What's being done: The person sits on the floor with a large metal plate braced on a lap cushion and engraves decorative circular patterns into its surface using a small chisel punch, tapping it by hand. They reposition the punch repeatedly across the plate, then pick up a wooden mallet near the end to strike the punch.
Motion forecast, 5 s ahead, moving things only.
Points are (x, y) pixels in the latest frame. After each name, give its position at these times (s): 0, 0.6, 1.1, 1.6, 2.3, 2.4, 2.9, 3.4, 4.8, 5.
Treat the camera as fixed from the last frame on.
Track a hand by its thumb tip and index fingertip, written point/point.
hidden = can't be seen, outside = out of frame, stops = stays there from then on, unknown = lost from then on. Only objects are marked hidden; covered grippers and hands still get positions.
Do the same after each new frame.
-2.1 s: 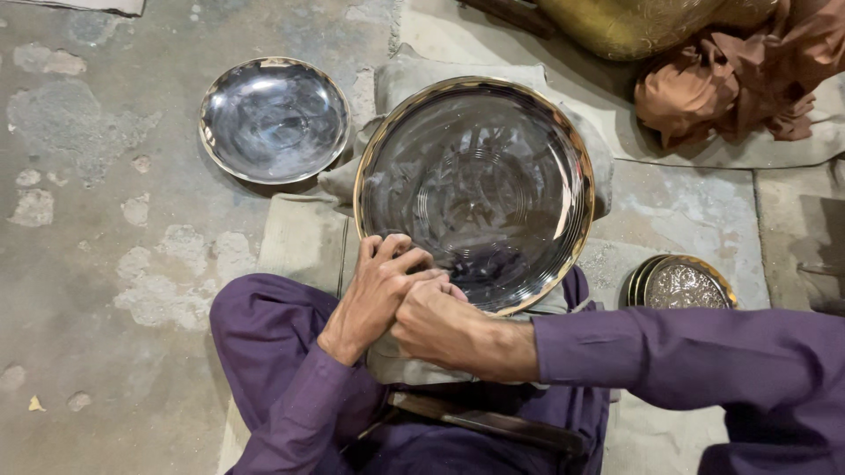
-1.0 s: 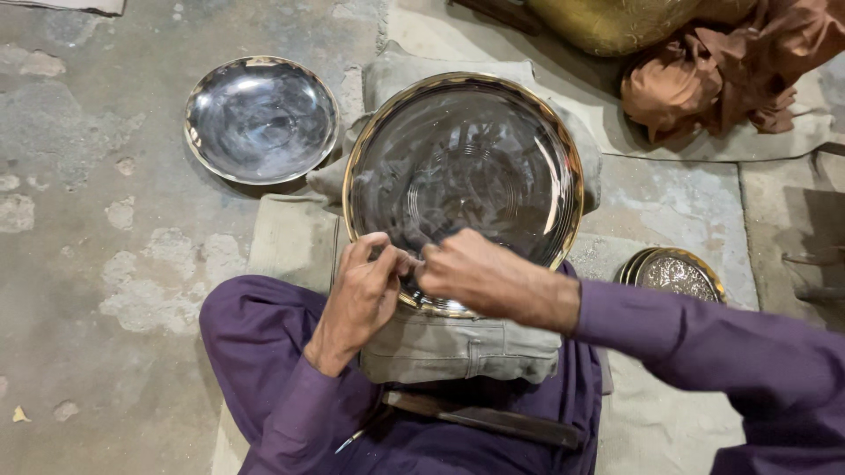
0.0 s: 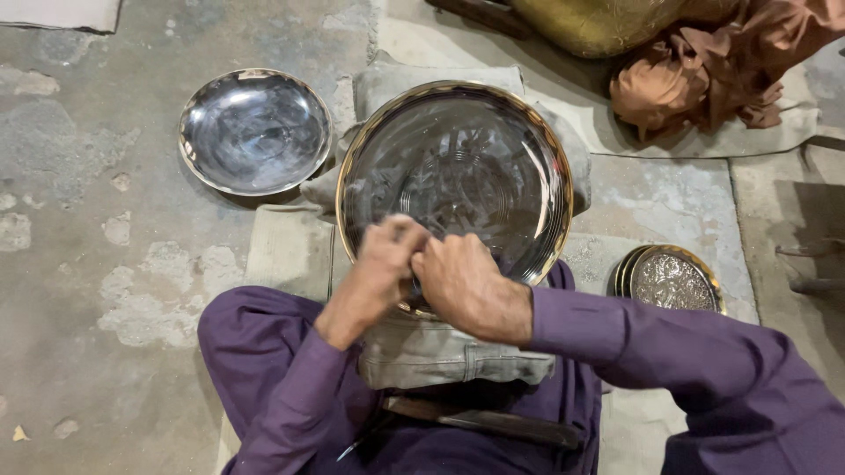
small dark metal chisel: hidden (548, 235) (604, 195) (572, 186) (493, 263) (493, 264) (489, 262) hidden hidden hidden
left hand: (403, 268)/(424, 232) (334, 199)/(328, 198) (346, 251)/(336, 262) (385, 274)/(383, 264) (460, 280)/(469, 261) (456, 279)/(470, 259) (452, 277)/(467, 258) (446, 278)/(464, 257) (451, 285)/(457, 266) (450, 284)/(452, 266)
right hand: (433, 281)/(436, 271) (523, 252)/(541, 231) (554, 214)/(580, 212) (559, 206)/(546, 185) (516, 277)/(485, 255) (515, 280)/(484, 256) (513, 278)/(483, 256) (507, 288)/(487, 271) (483, 297)/(475, 283) (474, 288)/(471, 275)

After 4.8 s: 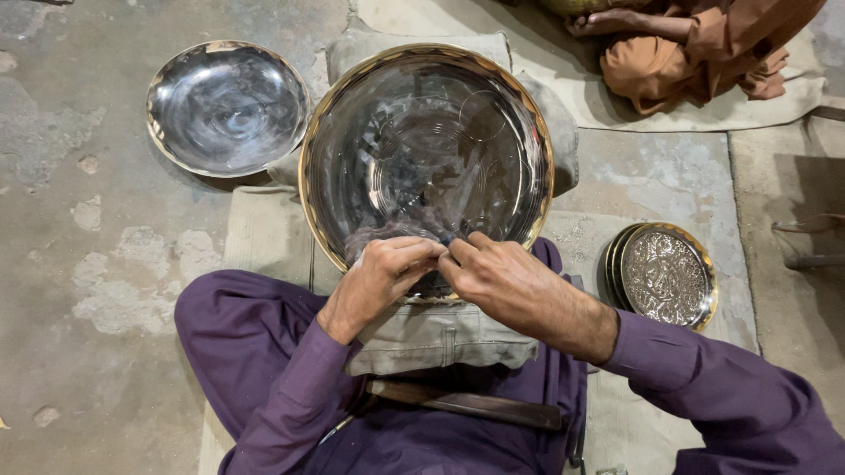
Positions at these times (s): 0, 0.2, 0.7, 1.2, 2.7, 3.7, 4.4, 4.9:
left hand: (435, 268)/(441, 248) (434, 266)/(436, 248) (428, 265)/(441, 246) (394, 241)/(404, 222) (408, 267)/(430, 246) (413, 262)/(418, 250) (413, 266)/(414, 255) (402, 276)/(399, 267)
right hand: (467, 280)/(459, 265) (458, 271)/(455, 258) (460, 263)/(451, 250) (462, 258)/(461, 250) (445, 256)/(425, 239) (446, 274)/(435, 263) (444, 275)/(435, 265) (397, 267)/(378, 252)

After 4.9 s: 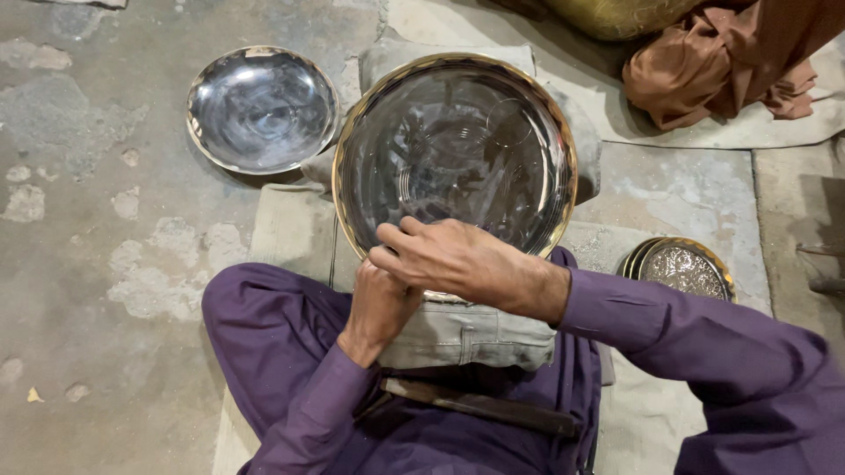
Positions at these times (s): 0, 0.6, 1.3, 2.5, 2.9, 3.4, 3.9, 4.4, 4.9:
left hand: (419, 277)/(416, 268) (421, 270)/(419, 262) (426, 276)/(427, 249) (427, 275)/(427, 261) (430, 275)/(441, 261) (425, 263)/(433, 254) (395, 251)/(396, 226) (396, 261)/(418, 230) (428, 252)/(453, 233)
right hand: (415, 266)/(398, 251) (434, 262)/(415, 245) (382, 294)/(354, 254) (434, 270)/(427, 259) (454, 285)/(466, 268) (433, 299)/(442, 295) (442, 250)/(443, 245) (455, 256)/(437, 237) (477, 280)/(473, 271)

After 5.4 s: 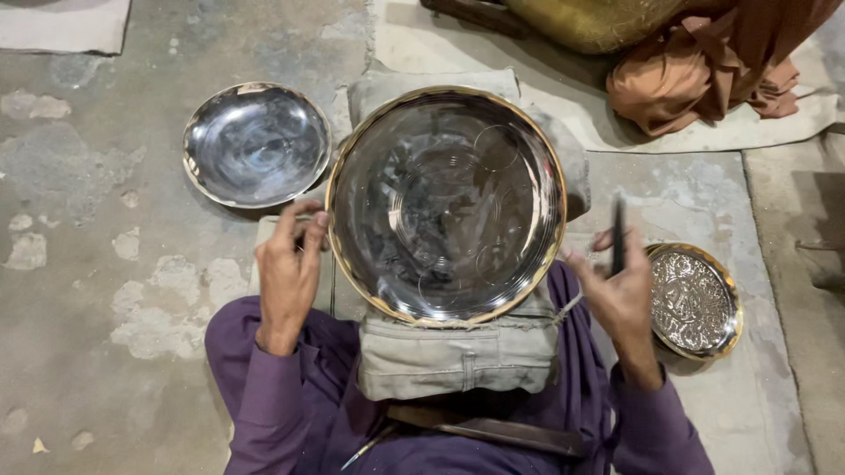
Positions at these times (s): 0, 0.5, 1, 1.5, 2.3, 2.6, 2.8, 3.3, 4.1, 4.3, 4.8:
small dark metal chisel: (618, 237) (609, 165) (491, 258) hidden hidden hidden hidden hidden hidden hidden hidden
left hand: (324, 214)/(317, 203) (369, 298)/(362, 316) (433, 277)/(442, 257) (451, 286)/(460, 266) (447, 284)/(460, 262) (428, 273)/(430, 253) (436, 282)/(441, 262) (446, 293)/(452, 269) (423, 254)/(430, 229) (412, 257)/(418, 234) (428, 281)/(435, 261)
right hand: (565, 251)/(591, 242) (563, 182)/(587, 178) (527, 275)/(507, 257) (504, 284)/(472, 264) (502, 284)/(475, 265) (490, 296)/(476, 281) (489, 299)/(476, 285) (482, 300)/(467, 283) (475, 284)/(462, 276) (475, 282)/(469, 278) (469, 286)/(462, 278)

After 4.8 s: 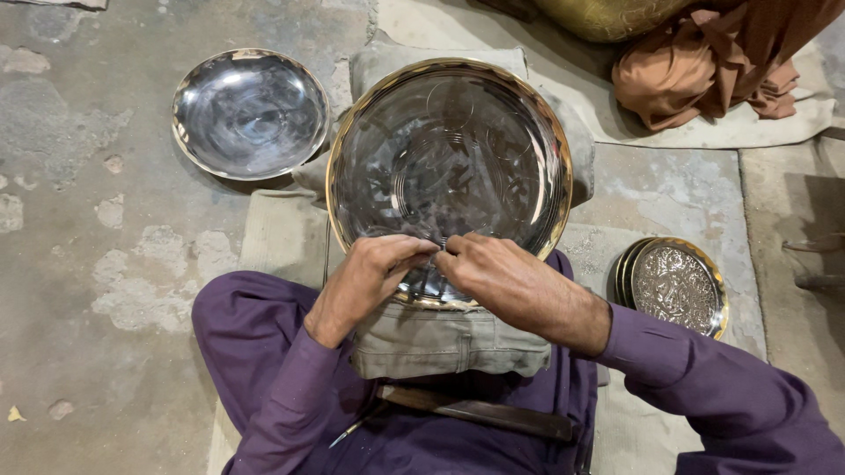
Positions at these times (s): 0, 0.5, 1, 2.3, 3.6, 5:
left hand: (423, 263)/(432, 243) (428, 271)/(432, 253) (417, 271)/(428, 258) (415, 282)/(416, 273) (437, 264)/(437, 246) (421, 270)/(438, 261)
right hand: (466, 270)/(458, 261) (466, 270)/(452, 258) (456, 276)/(441, 263) (416, 270)/(388, 256) (458, 255)/(430, 230) (374, 260)/(358, 206)

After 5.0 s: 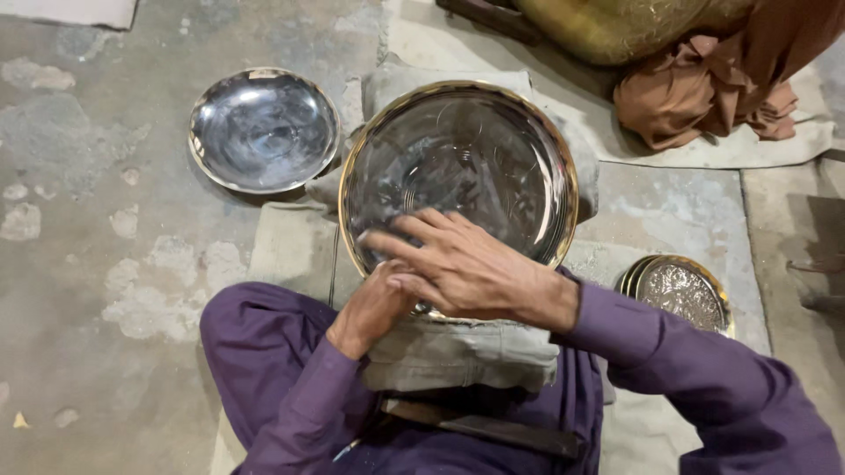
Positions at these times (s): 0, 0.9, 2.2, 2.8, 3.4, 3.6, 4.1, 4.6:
small dark metal chisel: hidden hidden hidden hidden hidden hidden (586, 241) (615, 196)
left hand: (426, 284)/(443, 275) (427, 295)/(429, 285) (403, 280)/(417, 257) (387, 283)/(422, 262) (397, 271)/(434, 252) (413, 266)/(450, 252) (335, 206)/(327, 188) (352, 256)/(347, 260)
right hand: (382, 272)/(367, 218) (433, 265)/(411, 251) (412, 301)/(414, 300) (455, 267)/(457, 260) (456, 273)/(457, 269) (466, 283)/(464, 275) (534, 252)/(560, 229) (567, 211)/(595, 206)

